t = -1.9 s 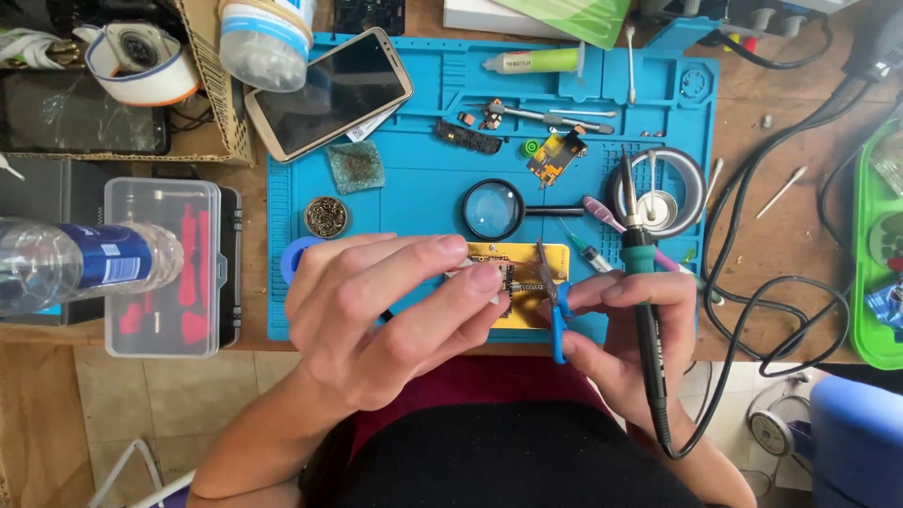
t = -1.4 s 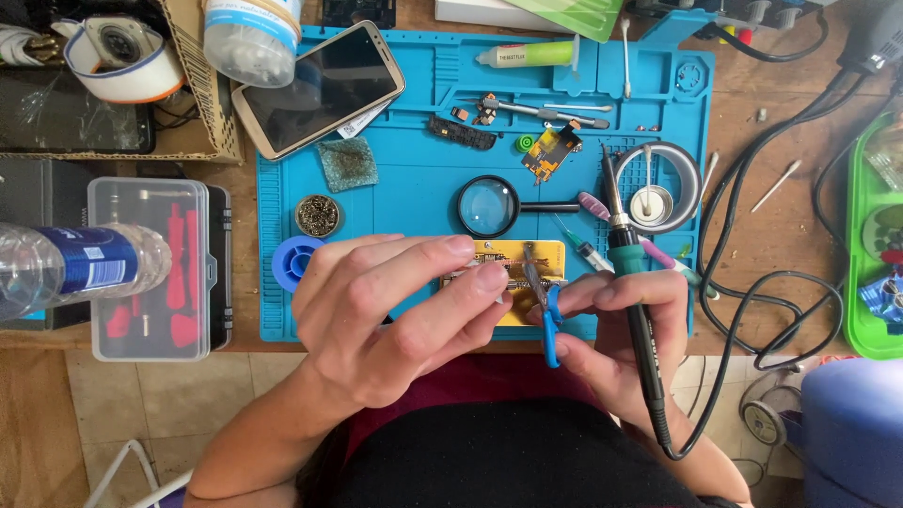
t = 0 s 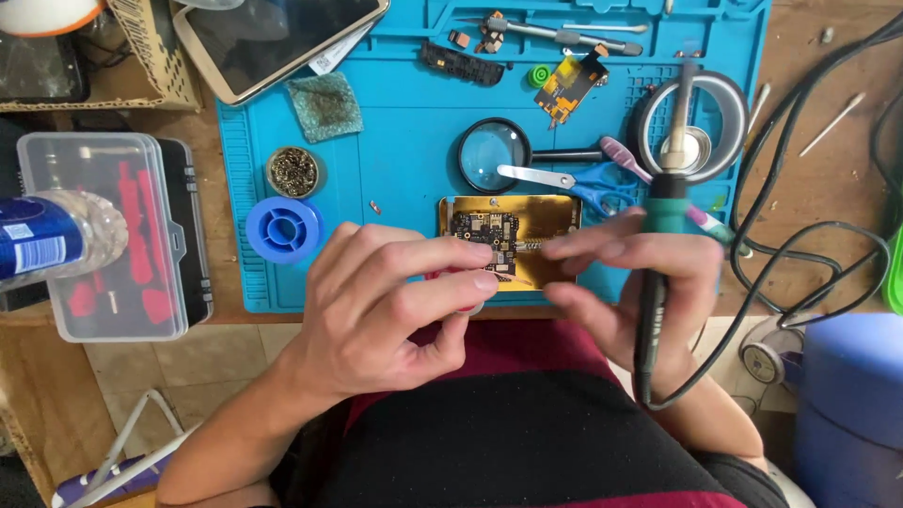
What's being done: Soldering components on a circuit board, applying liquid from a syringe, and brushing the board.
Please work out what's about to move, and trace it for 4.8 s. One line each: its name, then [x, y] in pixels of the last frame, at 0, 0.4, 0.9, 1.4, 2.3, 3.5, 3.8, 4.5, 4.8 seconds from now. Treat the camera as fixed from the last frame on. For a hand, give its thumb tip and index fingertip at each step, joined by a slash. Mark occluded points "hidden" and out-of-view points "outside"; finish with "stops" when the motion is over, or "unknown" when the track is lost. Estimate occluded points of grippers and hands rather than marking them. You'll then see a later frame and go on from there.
soldering iron with black and green handle: [666, 219] [639, 218] [611, 215] [645, 262] [578, 296] [573, 297] stops
copper desoldering braid: [502, 278] [513, 273] [504, 277] [491, 238] [482, 208] stops
left hand: [475, 288]/[486, 280] [449, 296]/[492, 277] [482, 265]/[489, 263] [472, 229]/[476, 234] [455, 214]/[467, 224] stops
right hand: [554, 293]/[622, 256] [538, 280]/[604, 264] [527, 287]/[577, 259] [673, 353]/[682, 237] [586, 325]/[604, 298] [576, 320]/[591, 301] stops

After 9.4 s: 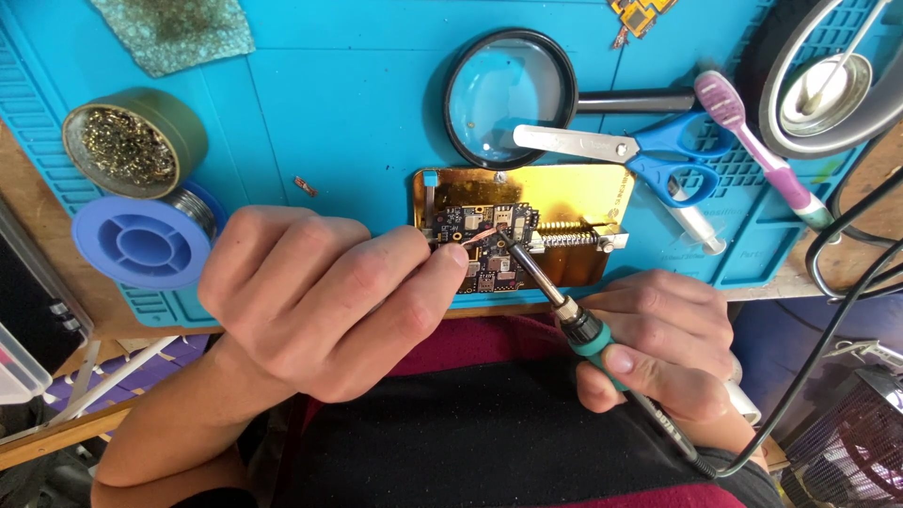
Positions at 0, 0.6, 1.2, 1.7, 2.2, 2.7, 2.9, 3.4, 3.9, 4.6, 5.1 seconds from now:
right hand: [588, 383]/[619, 358] [602, 385]/[613, 356] [592, 382]/[616, 358] [600, 390]/[627, 357] [594, 381]/[620, 359] [594, 383]/[623, 355] [593, 384]/[619, 355] [592, 384]/[622, 358] [614, 389]/[641, 361] [596, 389]/[623, 359] [592, 381]/[617, 355]

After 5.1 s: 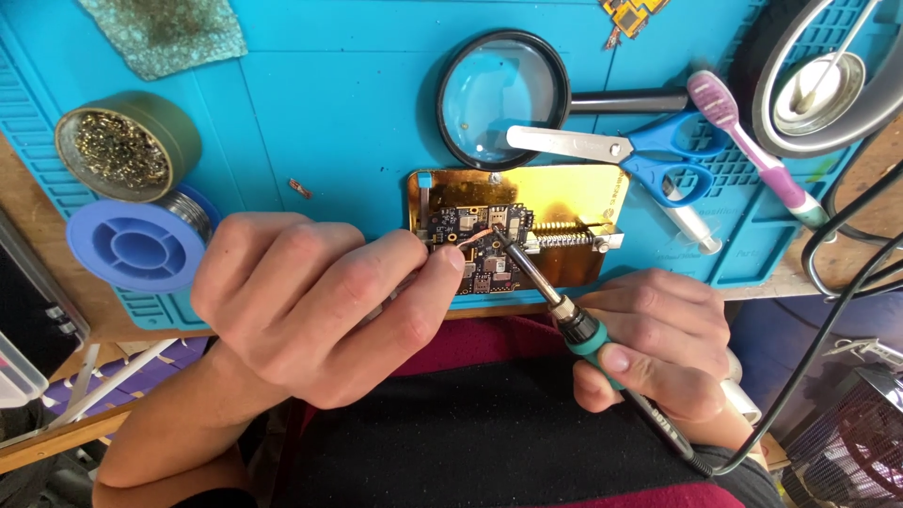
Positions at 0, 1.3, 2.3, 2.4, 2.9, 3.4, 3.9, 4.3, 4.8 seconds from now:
soldering iron with black and green handle: [587, 337] [589, 339] [643, 356] [641, 355] [641, 350] [636, 354] [605, 351] [598, 350] [592, 344]
copper desoldering braid: [474, 238] [482, 242] [460, 256] [461, 257] [472, 242] [486, 253] [480, 239] [473, 240] [472, 236]
left hand: [424, 253]/[451, 254] [423, 259]/[459, 252] [416, 254]/[423, 263] [411, 262]/[423, 264] [426, 244]/[443, 259] [449, 247]/[454, 265] [448, 232]/[438, 262] [438, 247]/[434, 265] [431, 239]/[427, 261]
right hand: [589, 381]/[614, 355] [588, 374]/[593, 345] [634, 419]/[689, 383] [635, 415]/[684, 384] [632, 396]/[688, 380] [629, 403]/[682, 382] [607, 397]/[641, 372] [603, 399]/[632, 372] [594, 388]/[628, 365]

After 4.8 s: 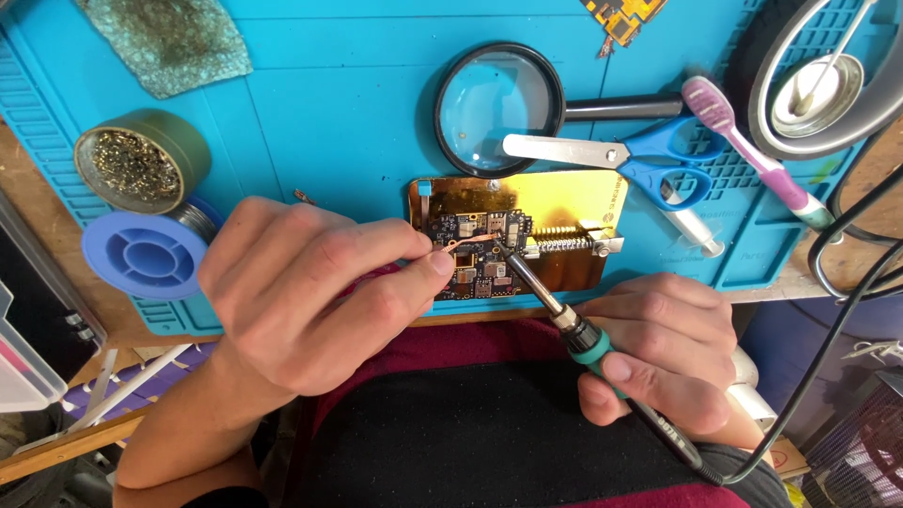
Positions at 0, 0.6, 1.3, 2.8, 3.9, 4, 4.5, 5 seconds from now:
left hand: [430, 245]/[427, 265] [431, 247]/[438, 264] [440, 252]/[432, 267] [435, 241]/[451, 258] stops

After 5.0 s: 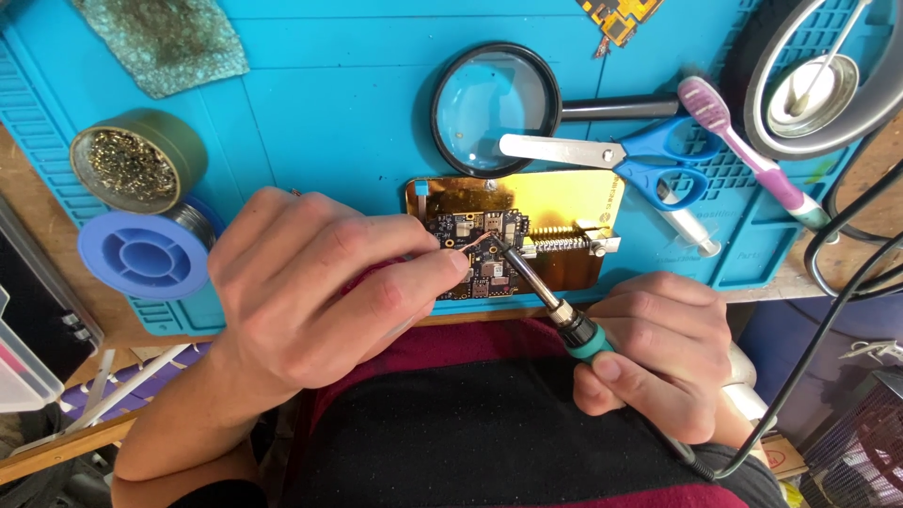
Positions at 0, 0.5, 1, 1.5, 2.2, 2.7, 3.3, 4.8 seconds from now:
soldering iron with black and green handle: [586, 340] [588, 341] [633, 362] [610, 353] [607, 352] [601, 351] [596, 342] [590, 342]
copper desoldering braid: [476, 243] [477, 244] [483, 292] [479, 251] [473, 245] stops
left hand: [430, 237]/[454, 258] [434, 243]/[454, 261] [449, 297]/[465, 301] [443, 263]/[459, 261] [438, 267]/[456, 261] [441, 258]/[456, 258] [440, 253]/[454, 256] [443, 263]/[462, 259]
right hand: [594, 383]/[618, 367] [596, 383]/[619, 367] [651, 413]/[692, 386] [623, 399]/[651, 378] [617, 399]/[649, 378] [611, 397]/[639, 374] [610, 392]/[637, 367] [599, 394]/[629, 369]

